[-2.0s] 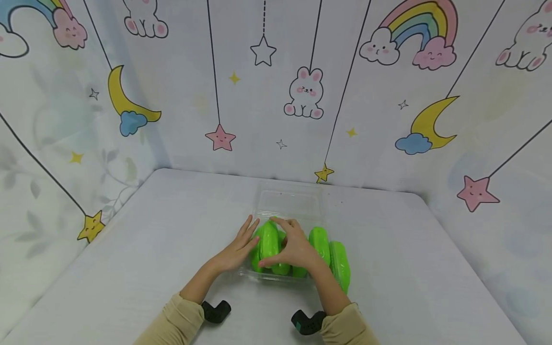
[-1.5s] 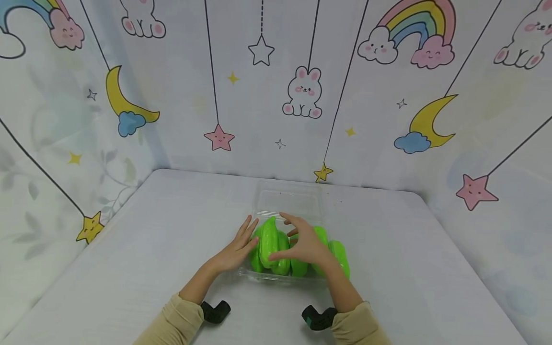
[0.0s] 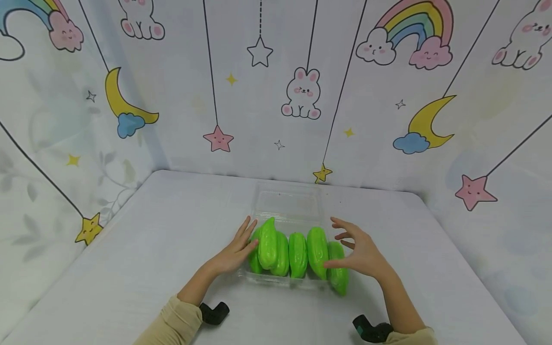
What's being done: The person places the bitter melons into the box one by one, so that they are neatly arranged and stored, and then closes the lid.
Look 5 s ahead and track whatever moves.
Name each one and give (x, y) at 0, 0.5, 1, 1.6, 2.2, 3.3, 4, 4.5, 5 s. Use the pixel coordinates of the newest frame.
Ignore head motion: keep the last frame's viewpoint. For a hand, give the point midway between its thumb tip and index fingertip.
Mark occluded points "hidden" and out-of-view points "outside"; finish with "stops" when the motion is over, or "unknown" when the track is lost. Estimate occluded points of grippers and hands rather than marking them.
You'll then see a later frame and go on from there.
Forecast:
green bitter melon: (337, 267) (337, 267) (337, 267) (337, 267) (337, 267) (341, 263) (348, 255) (348, 250) (343, 246)
right hand: (328, 242) (339, 247) (343, 253) (341, 260) (338, 263) (342, 261) (349, 254) (349, 249) (343, 245)

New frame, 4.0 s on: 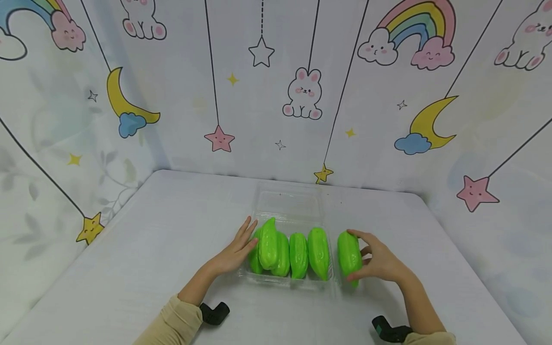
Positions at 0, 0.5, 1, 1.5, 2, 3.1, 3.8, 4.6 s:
green bitter melon: (349, 256) (349, 251) (345, 247) (337, 246) (325, 243) (299, 242) (293, 243) (293, 243)
right hand: (350, 255) (350, 250) (344, 246) (337, 244) (324, 240) (298, 239) (290, 241) (288, 239)

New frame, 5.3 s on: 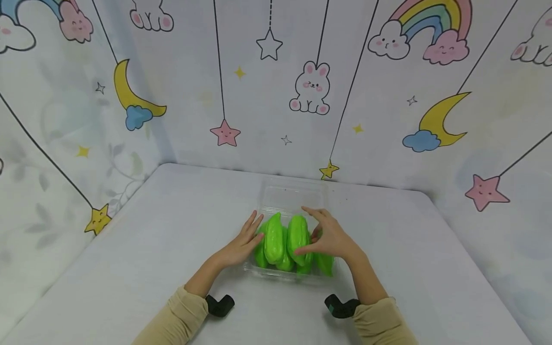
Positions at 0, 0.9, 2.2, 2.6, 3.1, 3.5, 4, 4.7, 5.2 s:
clear plastic box lid: (293, 197) (293, 197) (293, 197) (298, 197) (300, 182) (302, 179) (303, 187) (298, 229) (297, 238)
right hand: (300, 230) (329, 208) (336, 208) (336, 208) (339, 202) (342, 202) (344, 211) (346, 228) (344, 234)

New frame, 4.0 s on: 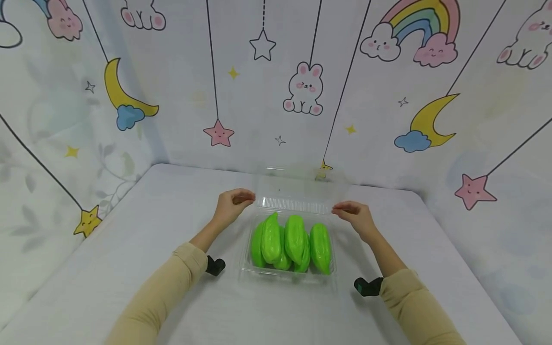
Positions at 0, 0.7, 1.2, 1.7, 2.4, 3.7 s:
clear plastic box lid: (297, 187) (292, 229) (291, 238) stops
left hand: (255, 199) (251, 218) (251, 222) (249, 231) (247, 262) (249, 267)
right hand: (337, 210) (339, 227) (337, 234) (339, 243) (340, 269) (340, 278)

